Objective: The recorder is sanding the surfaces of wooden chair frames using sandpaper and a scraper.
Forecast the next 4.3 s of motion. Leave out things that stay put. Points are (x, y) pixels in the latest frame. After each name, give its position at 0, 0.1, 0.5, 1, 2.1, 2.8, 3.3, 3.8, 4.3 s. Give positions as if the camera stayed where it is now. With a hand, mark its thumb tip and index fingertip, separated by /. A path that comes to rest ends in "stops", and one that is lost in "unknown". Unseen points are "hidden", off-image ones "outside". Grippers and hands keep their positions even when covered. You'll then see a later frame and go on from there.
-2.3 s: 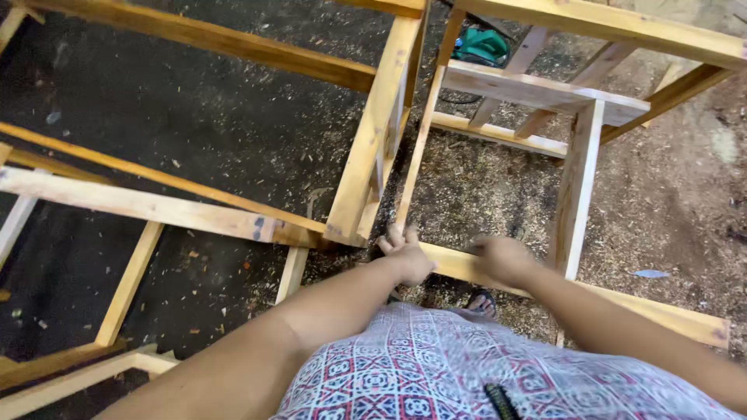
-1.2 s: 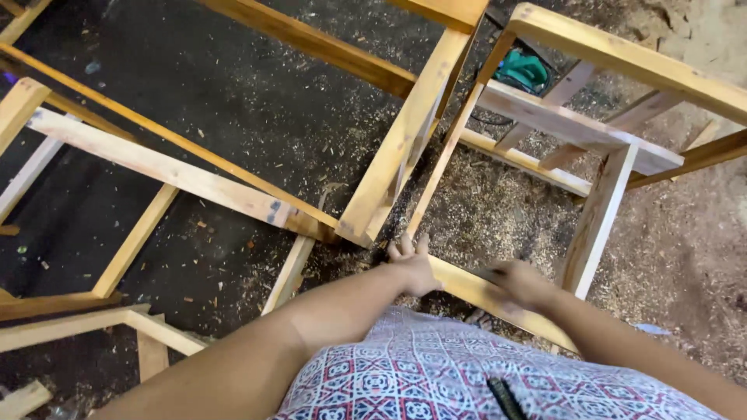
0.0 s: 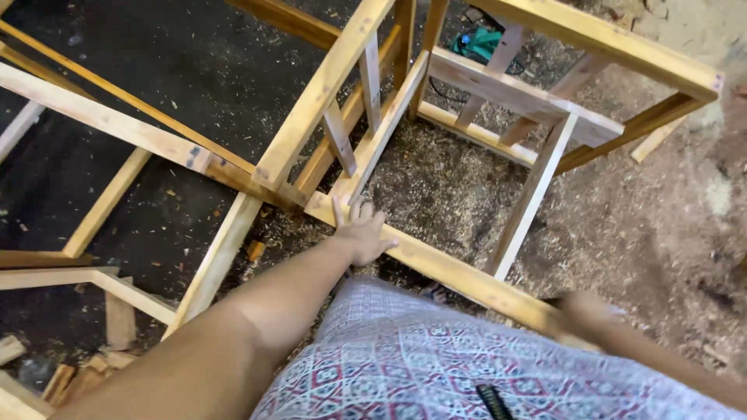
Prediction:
dark gray sandpaper block: (558, 304) (558, 300) (506, 282) (474, 276) (472, 285) (443, 274) (455, 278) (447, 262) (432, 253)
left hand: (396, 241)/(382, 211) (397, 240)/(381, 211) (399, 240)/(381, 211) (400, 244)/(380, 216) (399, 228)/(383, 216) (397, 223)/(386, 220) (402, 230)/(387, 218) (367, 219)/(350, 192) (353, 217)/(351, 202)
right hand: (545, 314)/(536, 301) (556, 307)/(541, 298) (512, 308)/(503, 279) (492, 304)/(470, 280) (508, 311)/(472, 293) (493, 286)/(443, 280) (478, 323)/(459, 287) (486, 280)/(445, 269) (457, 280)/(422, 262)

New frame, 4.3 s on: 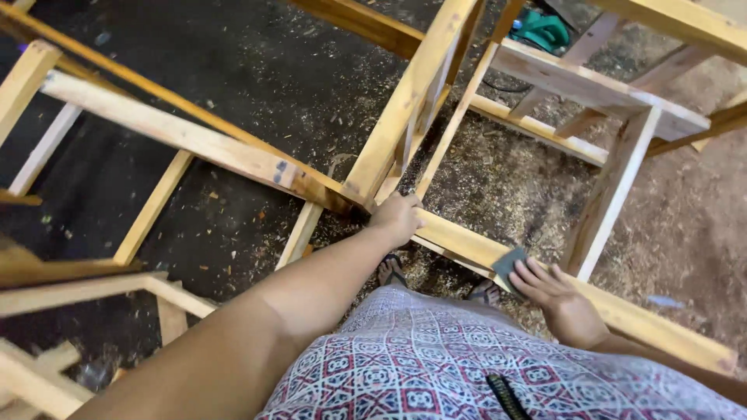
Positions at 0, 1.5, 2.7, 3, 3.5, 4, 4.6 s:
dark gray sandpaper block: (511, 267) (533, 290) (596, 319) (557, 300) (529, 276) (522, 267) (513, 226)
left hand: (423, 225)/(418, 208) (404, 212)/(401, 197) (477, 248)/(431, 203) (478, 254)/(432, 209) (477, 253)/(434, 210) (481, 249)/(433, 208) (476, 217)/(455, 234)
right hand: (538, 297)/(503, 277) (579, 326)/(529, 290) (614, 366)/(602, 337) (590, 343)/(552, 304) (567, 317)/(524, 284) (559, 303)/(523, 277) (529, 241)/(528, 217)

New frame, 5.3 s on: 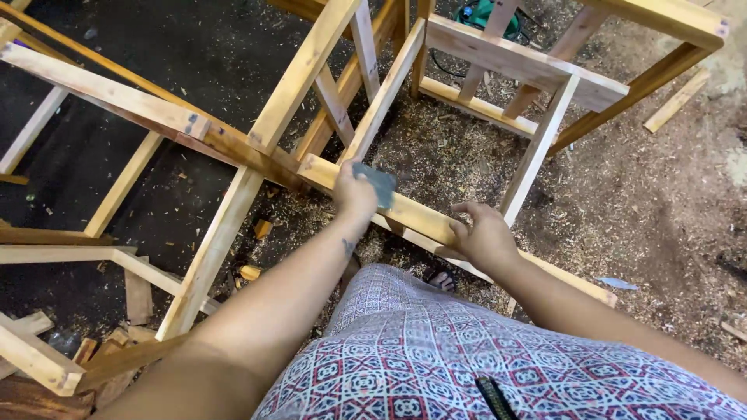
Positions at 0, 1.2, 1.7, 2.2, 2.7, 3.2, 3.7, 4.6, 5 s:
dark gray sandpaper block: (373, 186) (376, 203) (394, 208) (398, 223) (391, 208) (408, 213) (383, 203) (348, 177) (352, 189)
left hand: (358, 174)/(366, 168) (371, 197)/(380, 192) (382, 202)/(396, 192) (373, 231)/(413, 212) (389, 204)/(387, 209) (390, 208)/(398, 195) (354, 197)/(368, 182) (335, 179)/(346, 169) (347, 184)/(349, 174)
right hand: (446, 228)/(457, 212) (441, 258)/(442, 210) (443, 265)/(442, 211) (442, 268)/(437, 213) (444, 264)/(438, 211) (444, 265)/(433, 209) (444, 267)/(436, 209) (446, 258)/(438, 205) (444, 258)/(435, 203)

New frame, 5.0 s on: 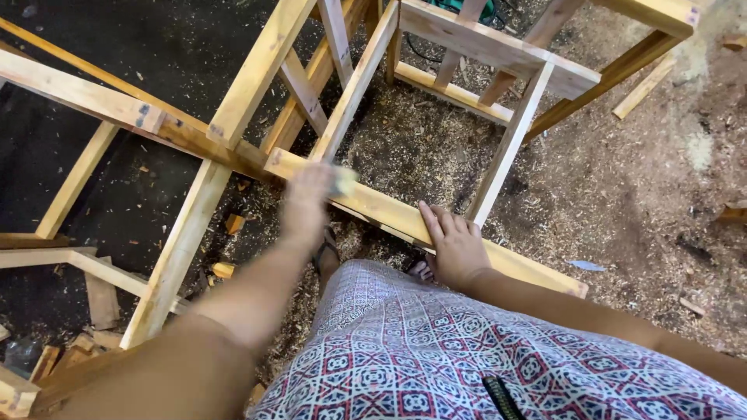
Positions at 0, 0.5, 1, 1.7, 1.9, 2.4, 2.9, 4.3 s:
dark gray sandpaper block: (336, 182) (369, 204) (374, 195) (354, 186) (331, 167) (332, 171) (326, 163) (321, 167)
left hand: (330, 177)/(333, 166) (352, 200)/(361, 178) (358, 200)/(367, 186) (339, 180)/(353, 171) (332, 167)/(339, 162) (316, 180)/(328, 164) (316, 159)/(328, 165) (323, 159)/(324, 168)
right hand: (431, 258)/(425, 201) (432, 258)/(424, 203) (433, 257)/(425, 202) (436, 258)/(430, 202) (438, 258)/(429, 203) (436, 259)/(429, 204) (435, 257)/(430, 203) (439, 259)/(453, 208)

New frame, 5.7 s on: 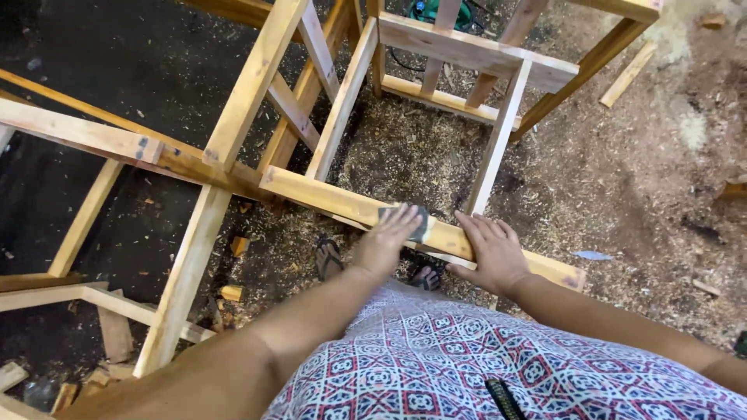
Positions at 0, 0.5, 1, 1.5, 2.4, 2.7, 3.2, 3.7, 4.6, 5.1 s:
dark gray sandpaper block: (407, 223) (415, 227) (416, 225) (415, 219) (436, 206) (435, 183) (516, 251) (511, 249) (459, 230) (455, 231)
left hand: (387, 227)/(416, 215) (400, 222)/(415, 215) (400, 215)/(415, 212) (393, 209)/(406, 203) (429, 203)/(430, 191) (410, 199)/(385, 171) (398, 221)/(362, 187) (403, 230)/(365, 190) stops
right hand: (449, 266)/(459, 210) (452, 268)/(460, 213) (452, 265)/(460, 211) (448, 263)/(456, 208) (431, 229)/(429, 190) (433, 198)/(428, 179) (506, 274)/(506, 244) (500, 279)/(504, 248) (466, 252)/(469, 245) (469, 253)/(473, 247)

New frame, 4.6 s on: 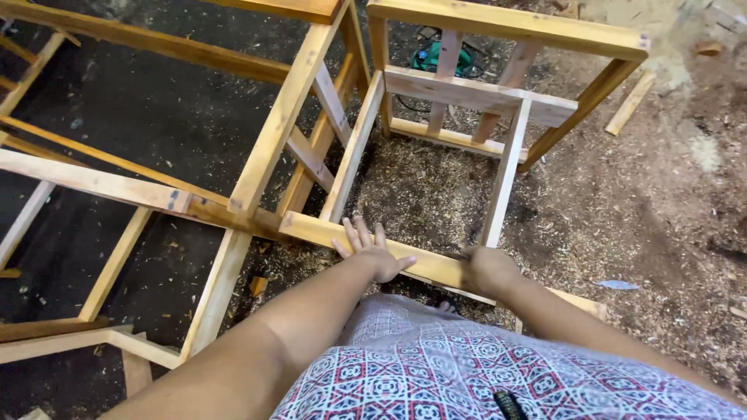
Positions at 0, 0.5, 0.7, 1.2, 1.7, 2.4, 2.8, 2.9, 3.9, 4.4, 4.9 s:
dark gray sandpaper block: (466, 255) (462, 256) (517, 276) (508, 273) (453, 255) (559, 290) (527, 287) (566, 301) (545, 299) (544, 299) (504, 299)
left hand: (412, 261)/(375, 223) (412, 262)/(373, 220) (412, 263)/(374, 220) (413, 264)/(375, 220) (414, 265)/(375, 222) (413, 264)/(376, 220) (415, 267)/(377, 224) (415, 266)/(377, 223) (417, 276)/(379, 222) stops
right hand: (473, 277)/(477, 269) (477, 278)/(481, 272) (523, 299)/(520, 284) (515, 296)/(507, 280) (468, 275)/(468, 266) (543, 305)/(542, 285) (529, 303)/(512, 278) (559, 311)/(540, 284) (565, 326)/(530, 292) (555, 330)/(527, 295) (524, 324)/(490, 297)

